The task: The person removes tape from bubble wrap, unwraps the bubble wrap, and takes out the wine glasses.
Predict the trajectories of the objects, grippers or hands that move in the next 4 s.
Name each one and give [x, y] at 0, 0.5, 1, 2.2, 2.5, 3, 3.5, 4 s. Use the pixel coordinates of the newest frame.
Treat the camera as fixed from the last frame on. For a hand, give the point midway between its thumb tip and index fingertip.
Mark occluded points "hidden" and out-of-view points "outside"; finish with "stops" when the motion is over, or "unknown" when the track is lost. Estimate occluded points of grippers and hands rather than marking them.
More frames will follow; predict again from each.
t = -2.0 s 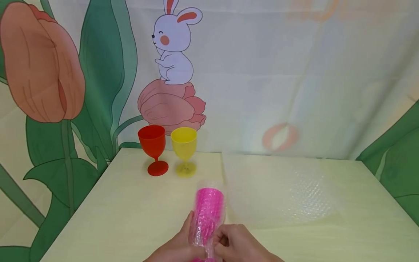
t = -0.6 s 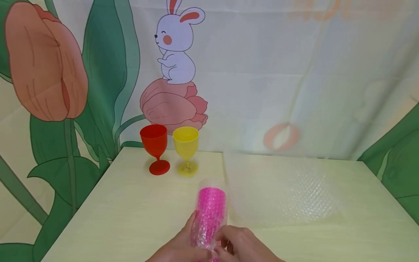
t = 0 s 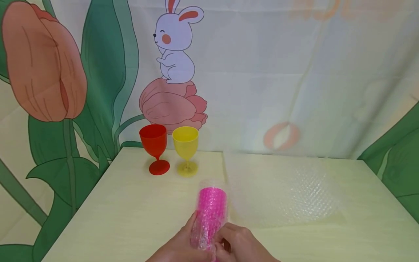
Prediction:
left hand: [205, 220] [204, 219] [205, 220] [201, 226] [201, 226] [202, 224] [203, 212] [202, 206]
right hand: [208, 235] [208, 235] [206, 234] [220, 227] [222, 225] [218, 229] [215, 228] [212, 221]

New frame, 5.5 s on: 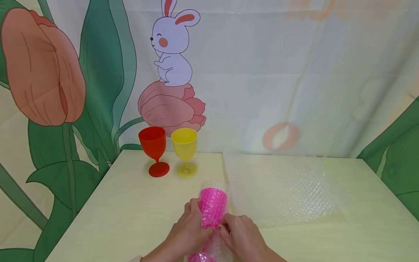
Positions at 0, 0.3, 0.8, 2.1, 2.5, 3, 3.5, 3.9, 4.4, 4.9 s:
pink plastic wine glass: [209, 220] [209, 220] [209, 219] [204, 217] [201, 216] [200, 215] [199, 214] stops
left hand: [203, 207] [203, 207] [203, 207] [201, 201] [197, 200] [197, 198] [203, 200] [204, 201] [206, 204] [201, 203]
right hand: [214, 218] [212, 217] [210, 214] [211, 210] [214, 208] [210, 205] [209, 207] [213, 204] [214, 203] [208, 211]

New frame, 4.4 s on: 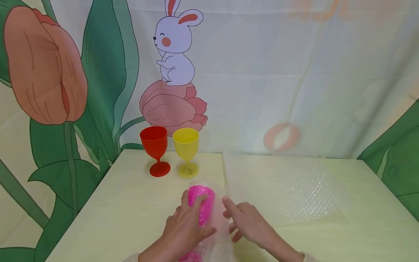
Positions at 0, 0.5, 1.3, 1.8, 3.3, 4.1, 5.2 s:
pink plastic wine glass: [200, 215] [198, 214] [189, 211] [183, 211] [158, 211] [149, 210] [132, 208]
clear bubble wrap sheet: [211, 225] [208, 229] [201, 229] [198, 228] [185, 228] [174, 233] [175, 229]
left hand: [207, 204] [203, 203] [190, 196] [190, 196] [158, 195] [149, 191] [135, 193]
right hand: [216, 203] [210, 210] [203, 205] [211, 209] [210, 213] stops

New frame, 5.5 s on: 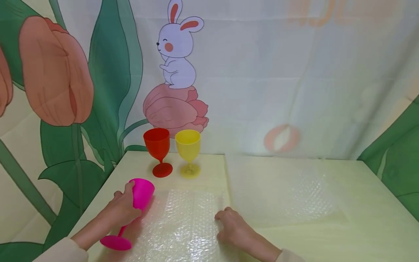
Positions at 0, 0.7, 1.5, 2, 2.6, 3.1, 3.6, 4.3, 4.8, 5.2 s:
pink plastic wine glass: [135, 207] [126, 207] [120, 206] [118, 204] [119, 197] [122, 191] [124, 186] [125, 179] [126, 175] [126, 170]
clear bubble wrap sheet: [175, 228] [174, 226] [173, 225] [174, 222] [178, 219] [189, 216] [200, 212] [223, 207] [245, 207] [270, 205]
left hand: [139, 192] [134, 189] [129, 188] [127, 184] [126, 175] [128, 170] [128, 166] [127, 163] [127, 160] [128, 157]
right hand: [214, 217] [214, 217] [210, 211] [213, 206] [217, 199] [225, 194] [236, 190] [258, 183] [275, 177] [290, 173]

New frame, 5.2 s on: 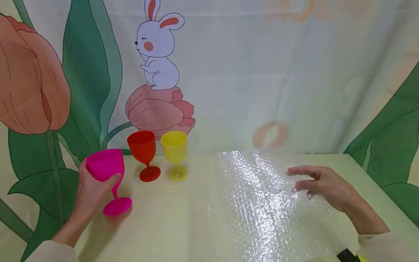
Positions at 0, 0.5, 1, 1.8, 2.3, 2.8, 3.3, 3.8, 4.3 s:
pink plastic wine glass: [110, 177] [118, 174] [135, 170] [146, 170] [150, 172] stops
clear bubble wrap sheet: [259, 205] [278, 197] [280, 191] [279, 185] [276, 183] [273, 183] [270, 184] stops
left hand: [111, 163] [120, 162] [136, 160] [147, 160] [151, 163] stops
right hand: [278, 173] [291, 168] [294, 165] [297, 164] [294, 160] [290, 158] [280, 155] [275, 157] [274, 158]

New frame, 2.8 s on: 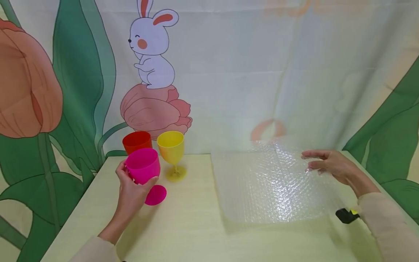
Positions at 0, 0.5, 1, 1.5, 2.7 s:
right hand: [289, 156] [279, 153] [274, 155] [273, 156] [283, 154]

